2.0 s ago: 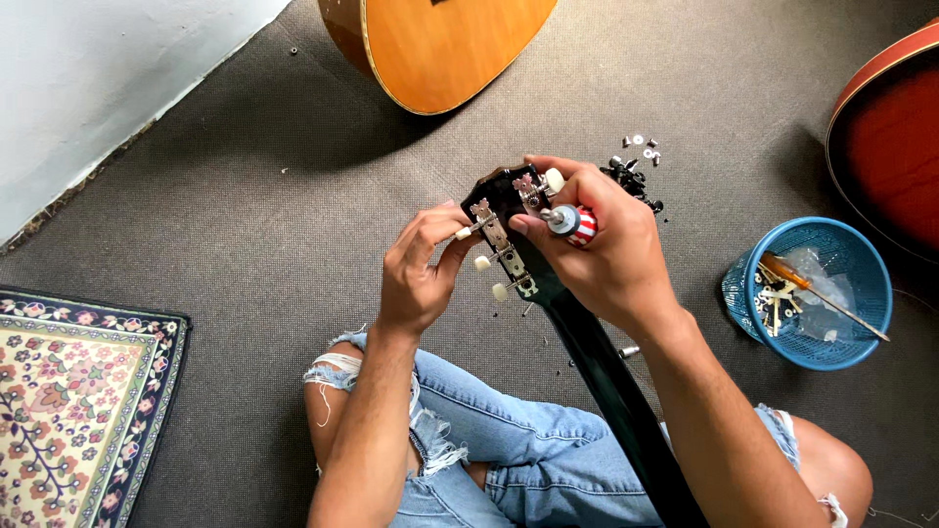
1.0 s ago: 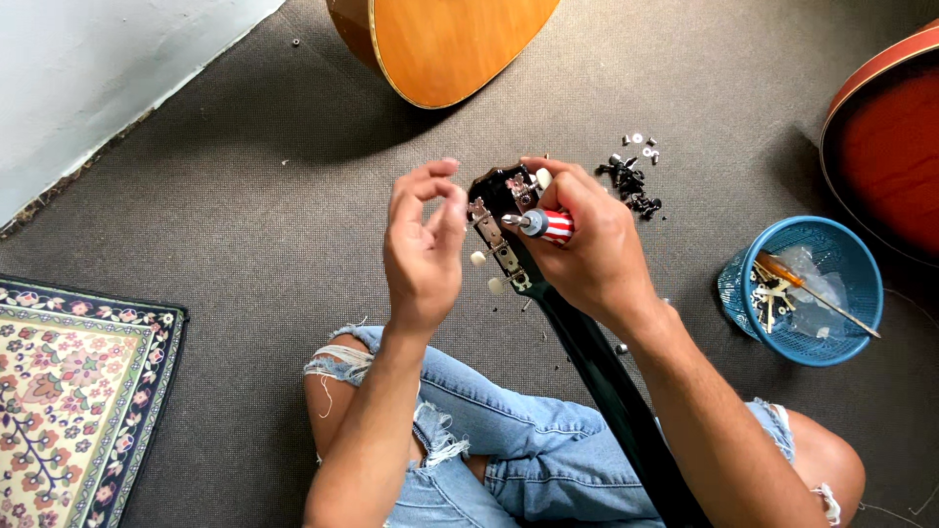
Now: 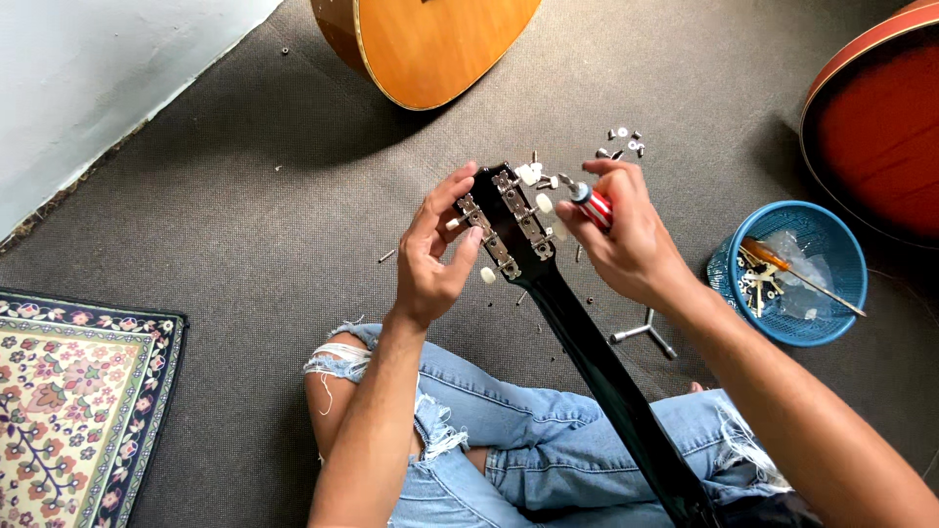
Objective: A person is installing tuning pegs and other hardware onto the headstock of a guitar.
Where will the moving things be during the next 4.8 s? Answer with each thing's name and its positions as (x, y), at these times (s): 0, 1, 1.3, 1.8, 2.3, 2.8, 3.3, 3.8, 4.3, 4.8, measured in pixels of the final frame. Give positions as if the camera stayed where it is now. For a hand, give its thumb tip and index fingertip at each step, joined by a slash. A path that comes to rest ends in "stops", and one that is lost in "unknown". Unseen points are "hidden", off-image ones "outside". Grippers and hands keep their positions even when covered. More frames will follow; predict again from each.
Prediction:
black guitar: (599, 367) (626, 376) (626, 375) (631, 382) (630, 382) (626, 376) (603, 374) (604, 372) (594, 365) (594, 368)
stars-and-stripes screwdriver: (591, 202) (651, 273) (645, 278) (643, 283) (624, 308) stops
metal tuner post: (578, 252) (578, 252) (578, 252) (578, 252) (578, 252) (569, 244) (558, 235) (545, 224) hidden hidden
right hand: (564, 213)/(597, 210) (636, 289)/(655, 287) (632, 293)/(650, 289) (638, 304)/(654, 292) (628, 292)/(634, 274) (587, 260)/(588, 243) (572, 268)/(577, 259) (541, 232)/(542, 225) (497, 225)/(486, 213) (497, 219)/(481, 210)

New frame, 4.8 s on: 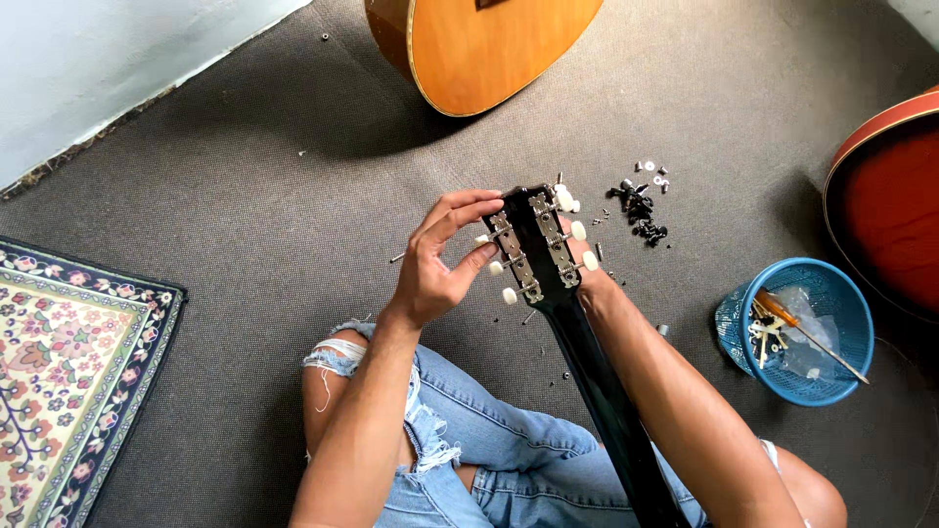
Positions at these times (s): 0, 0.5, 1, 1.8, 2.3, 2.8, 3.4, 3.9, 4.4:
black guitar: (609, 403) (603, 405) (606, 407) (609, 410) (606, 421) stops
left hand: (496, 246)/(501, 203) (488, 247)/(496, 206) (492, 250)/(480, 185) (500, 253)/(492, 196) (498, 252)/(496, 231) (496, 250)/(495, 230) (490, 253)/(487, 241) (479, 246)/(480, 233) (489, 251)/(486, 246)
right hand: (525, 237)/(509, 225) (532, 233)/(511, 224) (536, 223)/(507, 217) (569, 245)/(554, 232) (575, 439)/(613, 362) (577, 438)/(607, 366) stops

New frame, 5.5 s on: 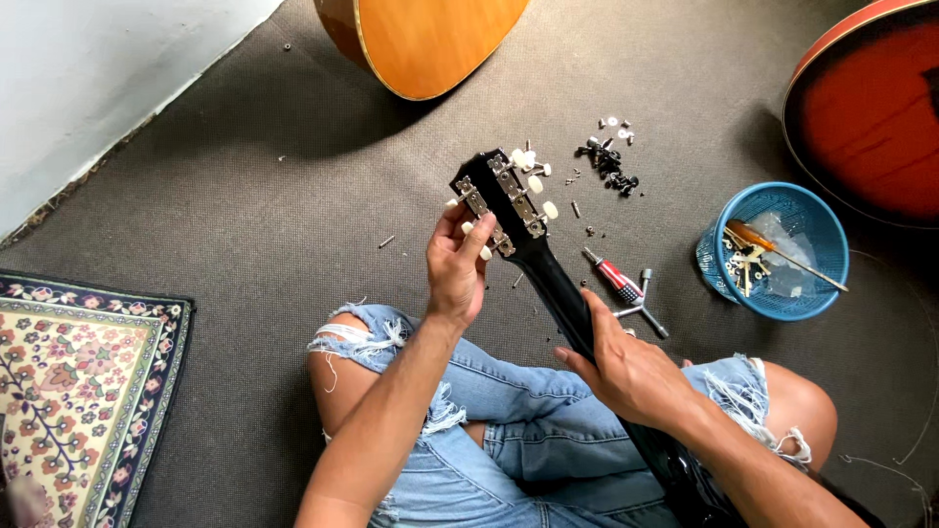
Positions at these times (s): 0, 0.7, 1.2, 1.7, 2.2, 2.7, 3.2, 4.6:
black guitar: (593, 349) (593, 349) (599, 350) (606, 361) (605, 349) (605, 349) (595, 342) (603, 368)
small tuner gear: (582, 283) (582, 283) (582, 283) (582, 283) (582, 283) (581, 246) (578, 184) (459, 186)
right hand: (565, 355)/(583, 296) (562, 352)/(584, 295) (565, 352)/(583, 294) (620, 266)/(610, 251) (581, 246)/(573, 241) (590, 288)/(587, 281) (580, 194)/(581, 179) (463, 191)/(465, 183)

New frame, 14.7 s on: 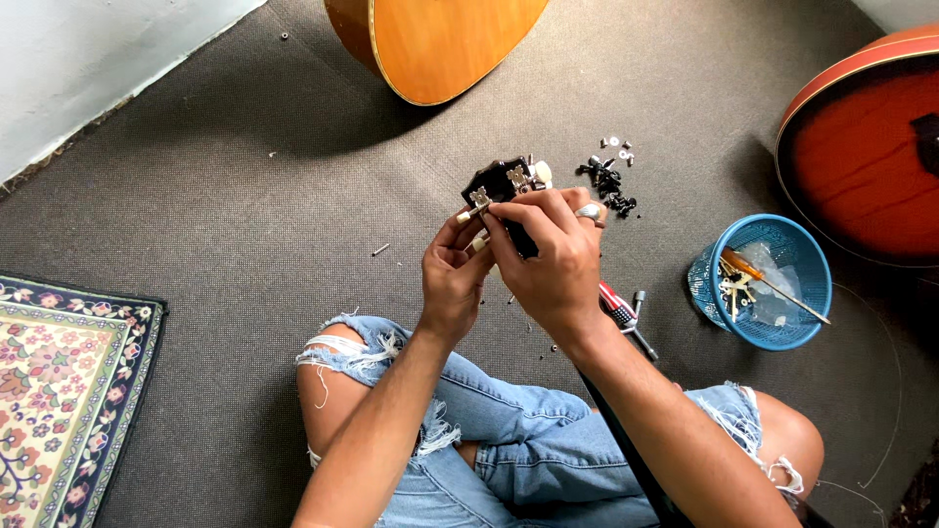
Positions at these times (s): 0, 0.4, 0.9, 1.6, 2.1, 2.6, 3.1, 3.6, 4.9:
black guitar: (606, 411) (607, 411) (606, 411) (613, 390) (603, 371) (608, 367) (603, 375) stops
small tuner gear: (484, 210) (485, 211) (484, 213) (609, 201) hidden hidden hidden hidden hidden
small tuner gear: hidden hidden hidden hidden hidden hidden (613, 206) (513, 230) (493, 217)
right hand: (489, 214)/(489, 214) (490, 214)/(490, 211) (488, 214)/(490, 212) (606, 210)/(613, 204) (563, 319)/(562, 310) (564, 346)/(567, 338) (613, 212)/(615, 198) (515, 239)/(517, 220) (499, 224)/(496, 207)

